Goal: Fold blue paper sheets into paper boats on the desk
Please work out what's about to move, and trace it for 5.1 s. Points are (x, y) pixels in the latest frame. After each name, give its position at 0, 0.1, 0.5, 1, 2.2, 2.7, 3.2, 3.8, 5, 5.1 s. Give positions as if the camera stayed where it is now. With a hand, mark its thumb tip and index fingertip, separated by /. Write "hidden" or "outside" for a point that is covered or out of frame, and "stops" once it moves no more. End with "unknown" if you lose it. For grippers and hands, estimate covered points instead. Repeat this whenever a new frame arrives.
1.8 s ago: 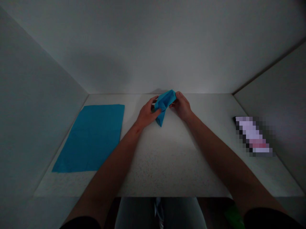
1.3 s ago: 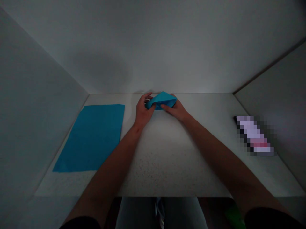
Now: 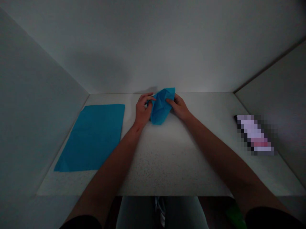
blue paper sheet: (162, 106) (161, 106) (157, 110) (161, 104) (163, 99) (179, 120) (181, 123) (180, 123) (181, 120) (181, 120)
left hand: (152, 100)/(153, 99) (154, 100)/(155, 98) (153, 97)/(151, 98) (150, 100)/(150, 101) (132, 93)/(133, 97) (155, 100)/(150, 98) (173, 127)/(178, 121) (168, 141)/(175, 134) (171, 135)/(176, 131) (174, 138)/(176, 135)
right hand: (166, 99)/(164, 97) (165, 100)/(165, 99) (162, 107)/(159, 102) (166, 98)/(167, 100) (186, 90)/(183, 90) (198, 109)/(199, 107) (184, 112)/(181, 104) (181, 113)/(179, 104) stops

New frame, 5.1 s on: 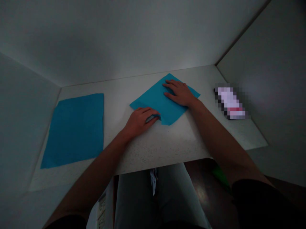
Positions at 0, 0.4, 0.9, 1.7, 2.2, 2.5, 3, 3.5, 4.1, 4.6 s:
blue paper sheet: (164, 101) (164, 103) (164, 104) (166, 107) (163, 126) (161, 128) (160, 118) (158, 112) stops
left hand: (156, 119)/(159, 115) (163, 127)/(165, 117) (163, 128)/(162, 109) (151, 109)/(150, 102) (151, 108)/(142, 99) (146, 106)/(141, 100) (138, 97)/(132, 90) (132, 93)/(127, 89) (129, 91)/(125, 86) (128, 91)/(125, 86)
right hand: (164, 94)/(162, 85) (164, 94)/(161, 84) (166, 88)/(165, 77) (168, 91)/(168, 78) (158, 103)/(159, 85) (153, 106)/(152, 85) (164, 86)/(165, 75) (164, 87)/(164, 85) stops

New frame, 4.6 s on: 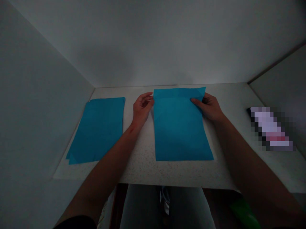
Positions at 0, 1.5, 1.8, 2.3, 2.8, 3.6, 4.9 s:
blue paper sheet: (181, 124) (180, 119) (180, 120) (179, 120) (180, 120) (179, 121) (173, 121)
left hand: (155, 100)/(152, 94) (163, 106)/(162, 104) (163, 107)/(162, 102) (164, 109)/(162, 99) (167, 112)/(165, 102) (166, 113)/(165, 103) (158, 105)/(156, 104)
right hand: (191, 100)/(191, 98) (196, 96)/(193, 93) (195, 96)/(192, 93) (194, 97)/(192, 95) (193, 97)/(191, 94) (192, 99)/(189, 94) (191, 99)/(192, 99)

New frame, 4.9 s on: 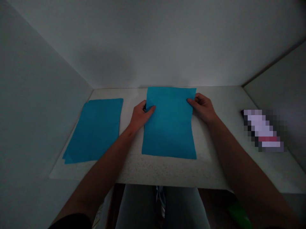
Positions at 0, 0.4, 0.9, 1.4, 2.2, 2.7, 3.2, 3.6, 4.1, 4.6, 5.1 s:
blue paper sheet: (170, 122) (165, 113) (171, 110) (168, 113) (170, 122) (171, 122) (168, 124) (168, 124) (169, 123) stops
left hand: (155, 106)/(153, 106) (149, 99)/(145, 98) (158, 107)/(151, 94) (152, 102)/(149, 102) (165, 122)/(167, 110) (167, 126)/(170, 116) (157, 110)/(150, 108) (161, 109)/(161, 110) (165, 136)/(168, 124) (164, 132)/(170, 124) (163, 131)/(172, 122)
right hand: (187, 101)/(189, 101) (182, 107)/(183, 106) (187, 101)/(189, 94) (187, 101)/(189, 100) (180, 108)/(183, 101) (186, 99)/(180, 109) (174, 120)/(170, 115) (173, 119)/(169, 114) (174, 116)/(169, 115) (175, 138)/(168, 116) (174, 135)/(168, 121)

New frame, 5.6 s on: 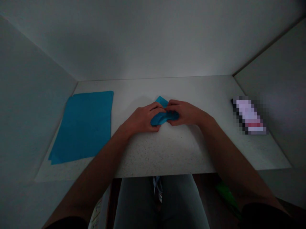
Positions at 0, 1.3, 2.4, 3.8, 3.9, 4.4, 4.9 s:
blue paper sheet: (163, 112) (160, 114) (164, 112) (169, 106) (168, 105) (164, 109) (165, 114)
left hand: (158, 124)/(166, 113) (148, 113)/(150, 105) (155, 118)/(149, 108) (153, 107)/(151, 103) (152, 105)/(151, 104) (154, 116)/(152, 105) (154, 116)/(148, 104)
right hand: (169, 122)/(163, 115) (171, 112)/(168, 105) (176, 110)/(177, 103) (179, 103)/(179, 101) (180, 103)/(181, 101) (172, 108)/(170, 99) (172, 119)/(168, 100)

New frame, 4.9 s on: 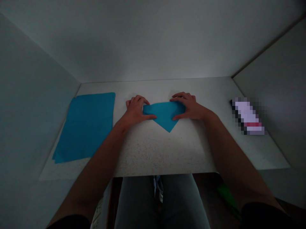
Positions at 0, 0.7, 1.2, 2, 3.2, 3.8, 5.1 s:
blue paper sheet: (165, 114) (169, 116) (171, 110) (167, 114) (165, 113) (158, 108) (161, 110)
left hand: (154, 117)/(148, 105) (155, 110)/(154, 99) (148, 107)/(153, 97) (152, 109)/(151, 98) (151, 109)/(150, 107) (145, 104)/(146, 103) (145, 107)/(146, 97)
right hand: (172, 120)/(168, 101) (171, 108)/(173, 107) (174, 104)/(177, 104) (171, 108)/(172, 107) (169, 108)/(168, 100) (176, 116)/(171, 108) (177, 107)/(175, 98)

